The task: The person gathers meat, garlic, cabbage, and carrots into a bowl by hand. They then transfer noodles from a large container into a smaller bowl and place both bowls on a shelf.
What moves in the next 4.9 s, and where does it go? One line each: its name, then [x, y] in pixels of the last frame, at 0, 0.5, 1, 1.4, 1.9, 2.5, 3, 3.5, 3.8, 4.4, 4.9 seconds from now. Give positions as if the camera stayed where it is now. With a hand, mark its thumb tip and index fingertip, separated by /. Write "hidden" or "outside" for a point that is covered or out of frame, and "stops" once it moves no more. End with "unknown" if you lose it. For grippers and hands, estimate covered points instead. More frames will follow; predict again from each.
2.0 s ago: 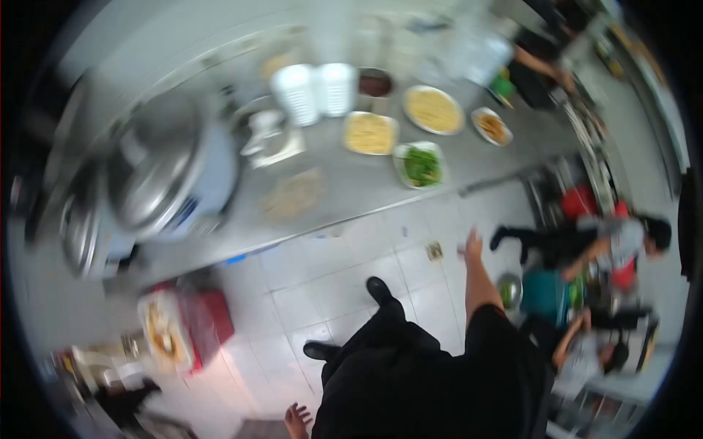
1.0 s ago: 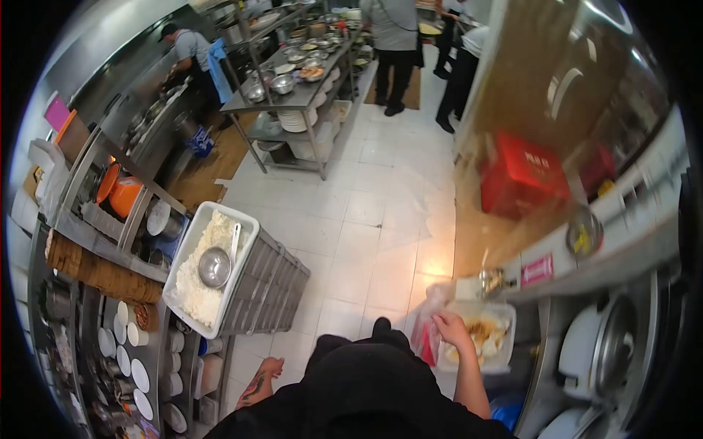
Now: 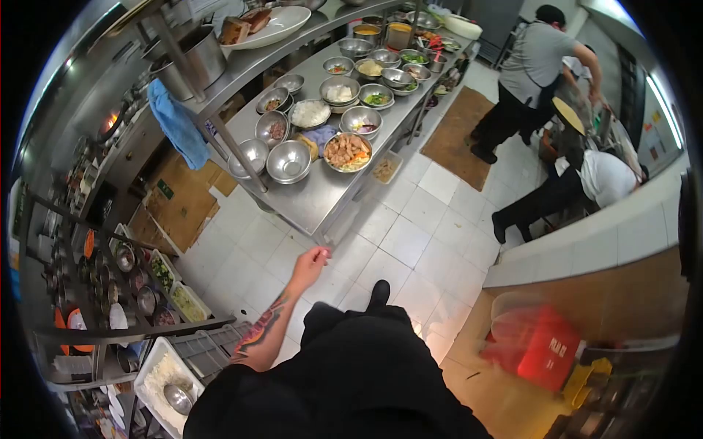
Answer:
left hand: [325, 249]/[329, 247] [298, 130]/[292, 125] [289, 132]/[285, 128] [300, 100]/[297, 100] [302, 96]/[299, 96] [292, 91]/[289, 91] [314, 77]/[306, 78] [325, 74]/[316, 71] [367, 50]/[367, 47] [384, 59]/[383, 60] [406, 95]/[408, 103]
right hand: [423, 366]/[420, 369] [482, 181]/[481, 184] [452, 178]/[453, 181] [445, 120]/[445, 123] [464, 153]/[465, 156] [446, 130]/[445, 133] [453, 153]/[454, 156] [440, 119]/[439, 122] [430, 67]/[428, 68] [432, 74]/[430, 77] [421, 78]/[418, 87]

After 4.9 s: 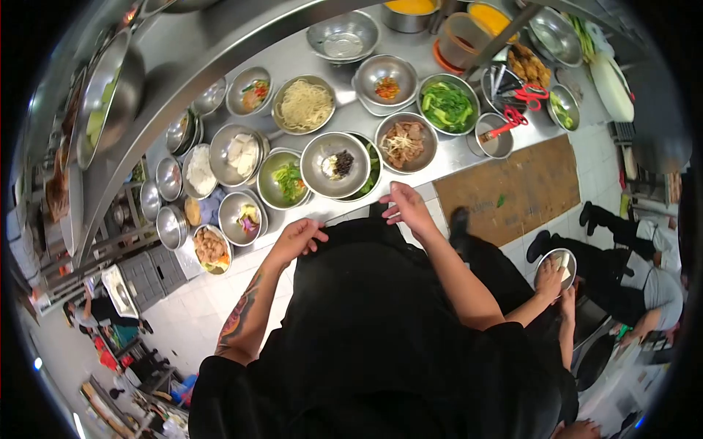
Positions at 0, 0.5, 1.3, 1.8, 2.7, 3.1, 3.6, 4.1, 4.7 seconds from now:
steel bowl of broccoli: [564, 108] [564, 108] [564, 108] [564, 108] [561, 109] [542, 178] [456, 190] [458, 181] [456, 181]
left hand: [314, 218]/[322, 223] [286, 204]/[298, 204] [326, 193]/[328, 184] [337, 236]/[335, 221] [292, 292]/[287, 286] [352, 245]/[350, 235] [399, 161]/[400, 165] [399, 172]/[402, 173] [391, 177]/[383, 176]
right hand: [395, 181]/[391, 183] [368, 184]/[363, 186] [361, 181]/[358, 178] [423, 152]/[426, 158] [559, 124]/[556, 123] [539, 198]/[537, 197] [476, 203]/[479, 207] [475, 195]/[477, 201] [474, 195]/[475, 199]

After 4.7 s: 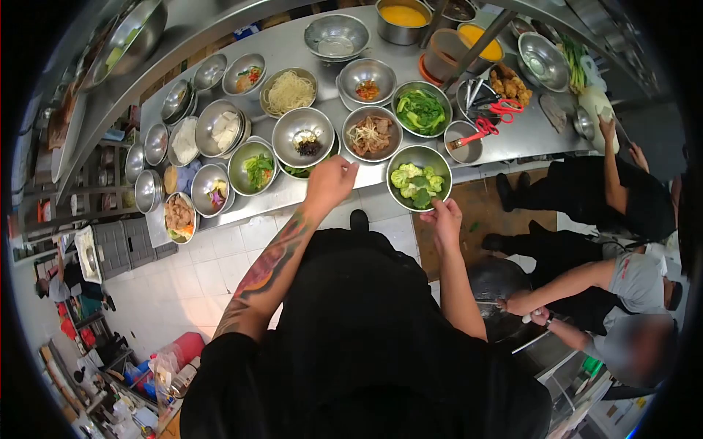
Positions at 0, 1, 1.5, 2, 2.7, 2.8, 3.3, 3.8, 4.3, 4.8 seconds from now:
steel bowl of broccoli: [418, 178] [382, 157] [392, 140] [386, 164] [377, 157] stops
steel bowl of sliced meat with ginger strips: [371, 135] [310, 150] [362, 169] [377, 132] stops
left hand: [353, 164]/[347, 164] [291, 168]/[301, 163] [335, 171]/[343, 173] [364, 143]/[365, 157] [336, 198]/[344, 209] [315, 220]/[322, 229] [306, 277]/[303, 286] [308, 258]/[306, 262] [211, 248]/[207, 249] [54, 228]/[51, 223]
right hand: [436, 195]/[437, 200] [399, 176]/[400, 183] [404, 176]/[403, 180] [400, 162]/[404, 164] [421, 184]/[418, 187] [425, 191]/[423, 193] [414, 182]/[415, 172] [401, 193]/[406, 168] [402, 201]/[402, 168] [373, 218]/[385, 210]

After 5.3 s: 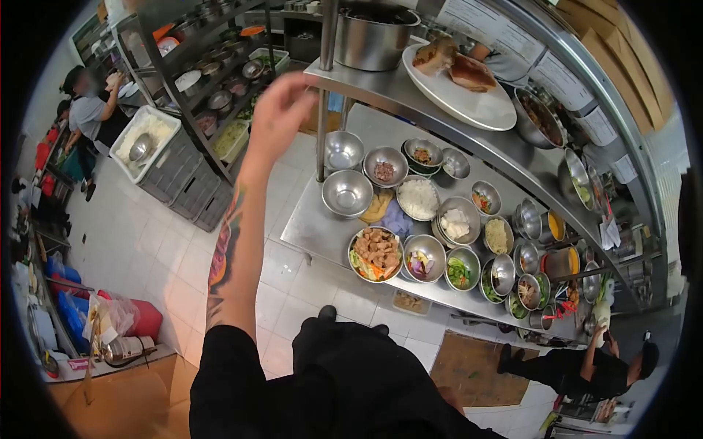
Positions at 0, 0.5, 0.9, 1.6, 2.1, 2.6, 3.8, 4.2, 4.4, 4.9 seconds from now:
white paper order ticket: [419, 5] [387, 1] [388, 1] outside stops
left hand: [313, 102]/[315, 77] [365, 20]/outside [363, 19]/outside [359, 11]/outside [356, 6]/outside [350, 9]/outside [333, 144]/[330, 133] [330, 135]/[329, 128] [331, 131]/[330, 126] [289, 142]/[289, 138]
right hand: [435, 381]/[433, 382] [419, 363]/[420, 361] [413, 384]/[411, 384] [406, 336]/[409, 329] [371, 322]/[379, 321] [319, 364]/[321, 366] [361, 204]/[367, 202] [353, 208]/[367, 195] [350, 245]/[358, 233] [520, 249]/[521, 249]

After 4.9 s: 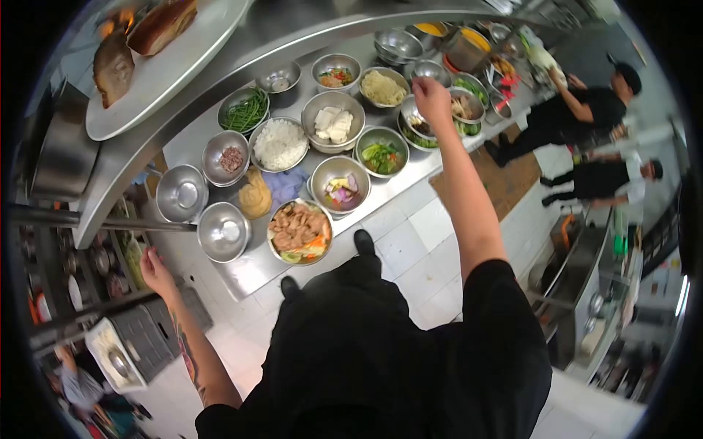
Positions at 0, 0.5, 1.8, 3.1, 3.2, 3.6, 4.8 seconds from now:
steel bowl of meat, cabbage and carrots: [300, 232] [299, 232] [284, 234] [279, 237] [280, 237] [281, 237] [296, 260]
left hand: [151, 249]/[149, 243] [301, 259]/[295, 260] [262, 247]/[260, 251] [278, 259]/[266, 256] [278, 258]/[267, 255] [279, 258]/[266, 255] [275, 279]/[266, 271]
right hand: [416, 86]/[416, 84] [393, 65]/[390, 61] [315, 239]/[318, 233] [382, 143]/[382, 140] [383, 143]/[384, 140] [388, 146]/[389, 142] [396, 286]/[400, 267]

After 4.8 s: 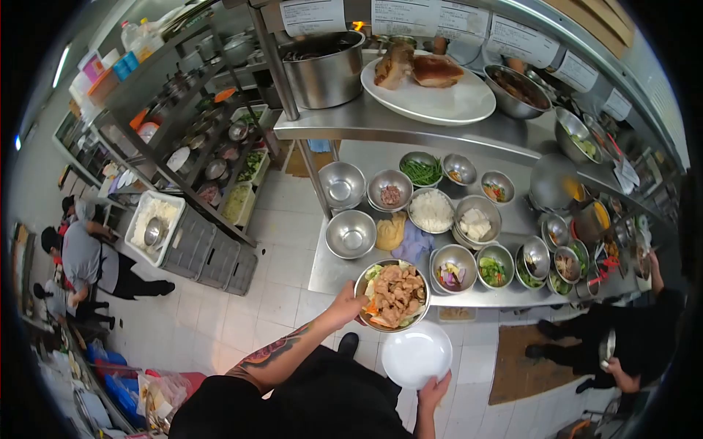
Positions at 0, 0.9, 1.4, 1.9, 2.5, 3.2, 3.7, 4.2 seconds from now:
steel bowl of meat, cabbage and carrots: [392, 295] [395, 268] [398, 263] [398, 263] [398, 263] [398, 263] [398, 263] hidden
round white plate: [417, 354] [387, 292] [390, 283] [386, 283] [385, 280] [385, 280] hidden hidden
empty steel bowl: [339, 185] [339, 185] [339, 185] [339, 185] [339, 185] [338, 185] [294, 224] [277, 186]
left hand: [369, 295]/[363, 285] [379, 270]/[369, 265] [376, 281]/[367, 270] [306, 217]/[306, 218] [324, 157]/[323, 155] [311, 175]/[310, 172] [263, 211]/[269, 213] [233, 137]/[229, 140]
right hand: [435, 374]/[448, 363] [402, 300]/[415, 294] [401, 303]/[413, 296] [399, 300]/[405, 295] [350, 322]/[363, 324] [323, 324]/[332, 321] [295, 225]/[302, 224] [273, 175]/[278, 176]

